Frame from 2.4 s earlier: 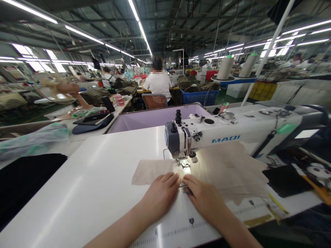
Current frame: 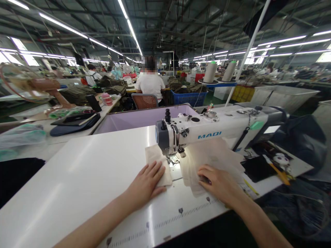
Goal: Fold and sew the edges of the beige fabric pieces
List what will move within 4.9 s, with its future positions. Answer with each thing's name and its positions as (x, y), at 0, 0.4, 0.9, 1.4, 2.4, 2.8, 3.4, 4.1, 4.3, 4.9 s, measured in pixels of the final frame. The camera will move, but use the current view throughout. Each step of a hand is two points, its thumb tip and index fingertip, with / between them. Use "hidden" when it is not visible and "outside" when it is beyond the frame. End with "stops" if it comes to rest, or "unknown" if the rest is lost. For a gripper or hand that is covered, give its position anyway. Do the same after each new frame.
beige fabric piece: (158, 164) (141, 138) stops
beige fabric piece: (211, 164) (211, 163) (210, 173) (162, 191) (158, 190) (158, 191) (159, 191) (156, 189) stops
small dark thread snips: (205, 180) (203, 182) (196, 198) (192, 209) (186, 188) (186, 188) (187, 188) (188, 184) stops
left hand: (165, 186)/(165, 167) (166, 175)/(169, 172) (181, 191)/(193, 175) (144, 202)/(152, 199) (133, 191)/(127, 177) (130, 194)/(134, 198) (131, 192)/(137, 196) (132, 188)/(136, 193) stops
right hand: (202, 179)/(199, 178) (204, 181)/(197, 178) (196, 198)/(191, 198) (183, 220)/(179, 208) (176, 188)/(175, 186) (176, 189)/(176, 187) (177, 189)/(177, 188) (177, 183)/(176, 183) (179, 180)/(177, 185) (181, 182)/(179, 189)

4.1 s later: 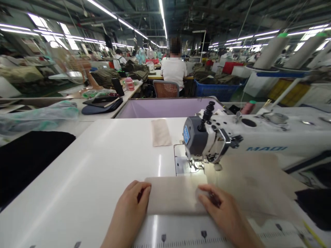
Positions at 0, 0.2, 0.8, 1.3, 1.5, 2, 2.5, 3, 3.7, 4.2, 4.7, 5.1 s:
beige fabric piece: (175, 195) (175, 195) (174, 194) (176, 195) (178, 195) (182, 169) (183, 168) (181, 166) (182, 162) (179, 152) (179, 151) (163, 181)
small dark thread snips: (214, 199) (215, 198) (214, 197) (210, 194) (209, 202) (197, 198) (196, 193) (195, 190) (196, 189) (196, 183) (196, 183) (199, 197)
left hand: (149, 186)/(152, 191) (149, 186)/(151, 190) (150, 186)/(150, 190) (150, 187)/(153, 186) (155, 193)/(165, 189) (188, 173)/(187, 156) (187, 167)/(189, 151) (187, 165)/(188, 152) (190, 186)/(194, 183) (186, 173)/(193, 169) (185, 173)/(192, 168) (190, 202)/(195, 191)
right hand: (200, 194)/(197, 191) (203, 191)/(198, 194) (204, 193)/(200, 199) (204, 194)/(204, 202) (209, 201)/(203, 201) (196, 196)/(191, 188) (195, 192)/(190, 184) (195, 189)/(191, 186) (199, 189)/(192, 183) (199, 185)/(192, 181) (198, 185)/(191, 181) (200, 196)/(190, 186)

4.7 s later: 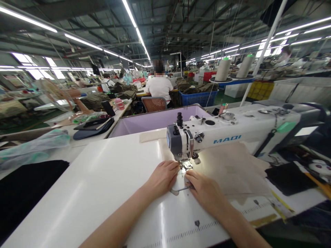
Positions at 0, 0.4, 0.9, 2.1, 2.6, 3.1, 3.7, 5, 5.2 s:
beige fabric piece: (170, 157) (158, 186) (159, 182) (161, 189) (167, 193) (159, 185) (159, 182) (158, 163) (157, 165)
small dark thread snips: (188, 183) (191, 194) (191, 191) (198, 195) (190, 211) (191, 198) (190, 193) (189, 185) (191, 190)
left hand: (178, 175)/(183, 170) (184, 200)/(187, 189) (183, 194)/(188, 184) (170, 183)/(178, 179) (153, 187)/(155, 188) (182, 185)/(186, 176) (182, 182)/(186, 172) (180, 175)/(183, 174) (176, 177)/(181, 169)
right hand: (191, 184)/(184, 182) (192, 193)/(183, 186) (193, 191)/(185, 187) (199, 194)/(193, 189) (188, 213)/(182, 204) (190, 196)/(186, 193) (189, 192)/(187, 191) (188, 185)/(183, 180) (190, 190)/(185, 184)

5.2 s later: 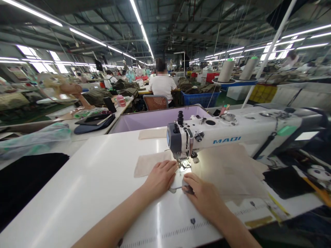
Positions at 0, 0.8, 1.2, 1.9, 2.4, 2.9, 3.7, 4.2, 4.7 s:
beige fabric piece: (155, 163) (178, 196) (178, 185) (166, 208) (166, 208) (172, 199) (168, 195) (159, 132) (159, 132)
small dark thread snips: (188, 189) (187, 186) (186, 176) (196, 192) (196, 192) (198, 191) (196, 193) (198, 193) (214, 196)
left hand: (174, 175)/(179, 168) (179, 185)/(184, 184) (178, 175)/(182, 175) (174, 198)/(176, 177) (175, 206)/(179, 189) (178, 220)/(180, 195) (173, 241)/(177, 208) (165, 163)/(168, 154) (173, 193)/(177, 179)
right hand: (187, 189)/(182, 183) (187, 186)/(184, 185) (187, 177)/(182, 175) (196, 191)/(190, 187) (196, 190)/(191, 186) (198, 192)/(193, 186) (196, 193)/(190, 187) (200, 191)/(192, 187) (212, 194)/(209, 193)

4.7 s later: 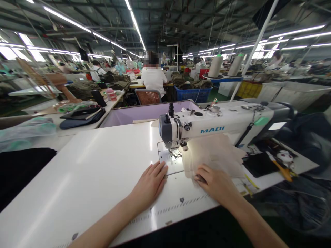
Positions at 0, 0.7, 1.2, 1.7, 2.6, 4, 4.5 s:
beige fabric piece: (212, 157) (179, 184) (167, 175) (164, 181) stops
small dark thread snips: (201, 179) (195, 198) (193, 174) (189, 179) (190, 179) (192, 174) (191, 174)
left hand: (165, 179)/(169, 167) (161, 200)/(172, 192) (147, 177)/(147, 183) (139, 181)/(134, 167) (138, 185)/(145, 188) (140, 180)/(145, 181) (139, 182)/(144, 180)
right hand: (199, 178)/(197, 177) (181, 226)/(179, 199) (182, 171)/(188, 158) (179, 179)/(179, 179) (180, 179)/(181, 180) (184, 173)/(183, 178) (184, 172)/(183, 179)

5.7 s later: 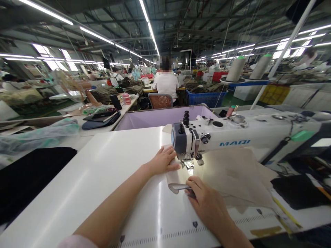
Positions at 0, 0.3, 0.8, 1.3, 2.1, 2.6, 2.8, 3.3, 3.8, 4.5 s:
beige fabric piece: (176, 171) (176, 170) (175, 164) (174, 159) (173, 155) (160, 182) (160, 183) (160, 179) (160, 162) (155, 178)
small dark thread snips: (190, 192) (190, 192) (191, 193) (189, 182) (189, 182) (195, 189) (195, 197) (192, 190) (190, 178) (196, 200)
left hand: (180, 167)/(181, 158) (180, 167)/(182, 157) (181, 179)/(183, 178) (181, 179)/(186, 178) (179, 175)/(186, 169) (183, 195)/(186, 188) (184, 202)/(190, 190) (185, 194)/(190, 186) (181, 173)/(185, 169) (176, 189)/(180, 174)
right hand: (190, 191)/(184, 186) (190, 191)/(185, 188) (193, 193)/(185, 186) (193, 184)/(184, 179) (193, 185)/(184, 180) (195, 189)/(187, 181) (196, 195)/(186, 186) (196, 191)/(189, 188) (192, 179)/(188, 178) (197, 199)/(189, 190)

